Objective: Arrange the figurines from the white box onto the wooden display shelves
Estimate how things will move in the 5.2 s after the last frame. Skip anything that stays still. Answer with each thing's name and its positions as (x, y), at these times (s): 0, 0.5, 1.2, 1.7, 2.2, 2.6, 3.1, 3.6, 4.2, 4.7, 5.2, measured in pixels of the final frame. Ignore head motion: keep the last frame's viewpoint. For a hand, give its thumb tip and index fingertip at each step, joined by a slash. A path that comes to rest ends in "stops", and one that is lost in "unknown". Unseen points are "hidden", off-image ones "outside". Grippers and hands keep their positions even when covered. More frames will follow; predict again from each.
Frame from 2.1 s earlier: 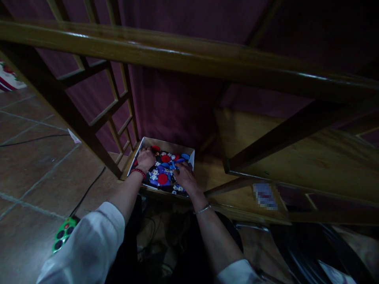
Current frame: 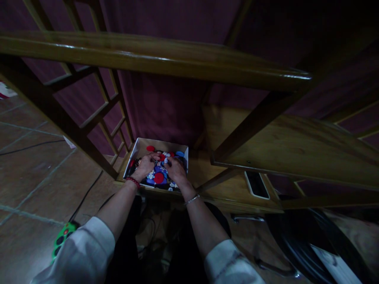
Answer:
left hand: (154, 161)/(162, 156) (156, 163)/(158, 161) (172, 179)/(173, 176) (163, 170)/(165, 170) (153, 159)/(156, 156) (151, 158)/(155, 154) (159, 166)/(163, 161) (156, 162)/(161, 157) (148, 156)/(152, 151) (145, 170)/(145, 164) (146, 172)/(147, 163)
right hand: (165, 163)/(165, 158) (172, 163)/(171, 156) (179, 161)/(179, 155) (178, 163)/(177, 156) (176, 164)/(174, 159) (173, 164)/(173, 158) (167, 167)/(166, 164) (167, 168)/(166, 165) (169, 168)/(168, 162) (168, 168)/(168, 163) (168, 169)/(168, 166)

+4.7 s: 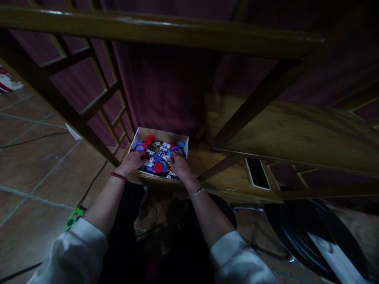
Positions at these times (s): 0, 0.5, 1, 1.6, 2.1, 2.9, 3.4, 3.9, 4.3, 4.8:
left hand: (147, 160)/(147, 154) (148, 162)/(148, 153) (149, 153)/(154, 150) (150, 147)/(154, 145) (143, 168)/(146, 166) (151, 156)/(154, 154) (150, 154)/(154, 152) (148, 154)/(152, 152) (150, 156)/(152, 155) (150, 152)/(152, 150)
right hand: (169, 158)/(169, 153) (169, 159)/(169, 157) (168, 159)/(168, 155) (167, 157)/(164, 154) (160, 168)/(159, 164) (159, 164)/(158, 162) (166, 159)/(163, 157) (173, 156)/(171, 152) (170, 158)/(168, 153) (168, 157)/(168, 154)

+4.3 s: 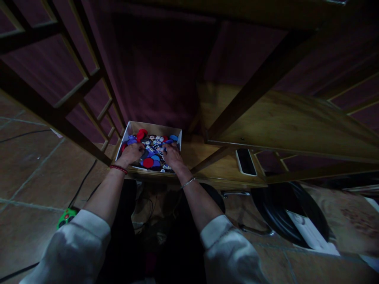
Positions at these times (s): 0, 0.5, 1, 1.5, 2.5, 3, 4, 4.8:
left hand: (143, 151)/(145, 150) (143, 147)/(145, 145) (155, 147)/(157, 142) (161, 148)/(162, 145) (162, 150)/(162, 145) (161, 154)/(164, 145) (160, 148)/(162, 139) (160, 148)/(163, 139)
right hand: (163, 152)/(162, 147) (161, 151)/(161, 148) (167, 146)/(166, 140) (168, 145)/(167, 138) (166, 147)/(166, 141) (166, 147)/(166, 141) (167, 142)/(167, 136) (166, 143)/(166, 138)

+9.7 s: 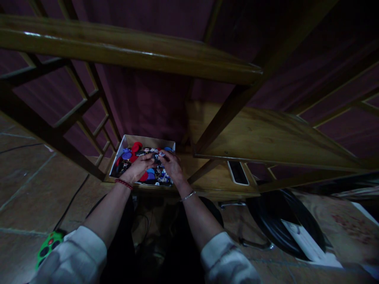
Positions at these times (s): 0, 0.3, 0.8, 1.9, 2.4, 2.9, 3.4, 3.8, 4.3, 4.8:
small white-haired figurine with dark base: (160, 155) (161, 155) (160, 156) (159, 155) (158, 157) (155, 154) (155, 156) (155, 163) (157, 172) (170, 193)
left hand: (157, 161)/(157, 157) (156, 161)/(157, 156) (156, 161)/(157, 157) (155, 162)/(156, 157) (154, 162)/(154, 158) (151, 156)/(151, 155) (153, 159)/(152, 157) (154, 164)/(151, 162) (160, 174)/(156, 174) unknown
right hand: (159, 157)/(157, 152) (159, 156)/(157, 152) (160, 156)/(156, 153) (159, 157)/(156, 153) (157, 159)/(155, 153) (155, 160)/(157, 148) (153, 164)/(155, 152) (154, 170)/(156, 158) (154, 182)/(153, 172) (162, 208)/(163, 192)

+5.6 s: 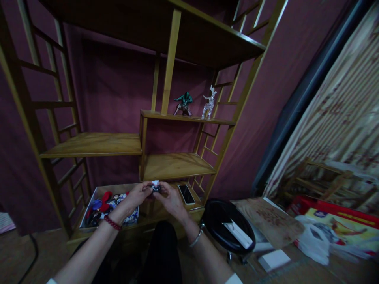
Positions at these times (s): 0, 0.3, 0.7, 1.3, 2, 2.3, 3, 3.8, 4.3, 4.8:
small white-haired figurine with dark base: (156, 186) (160, 175) (161, 167) (159, 160) (157, 156) (156, 156) stops
left hand: (156, 190)/(158, 186) (158, 180)/(161, 172) (158, 174)/(160, 166) (156, 166)/(159, 161) (156, 166)/(158, 159) (158, 160)/(158, 159) (158, 157)/(157, 157) unknown
right hand: (154, 194)/(154, 186) (159, 181)/(159, 174) (160, 172)/(161, 167) (158, 165)/(159, 160) (156, 160)/(157, 156) (155, 159)/(155, 157) stops

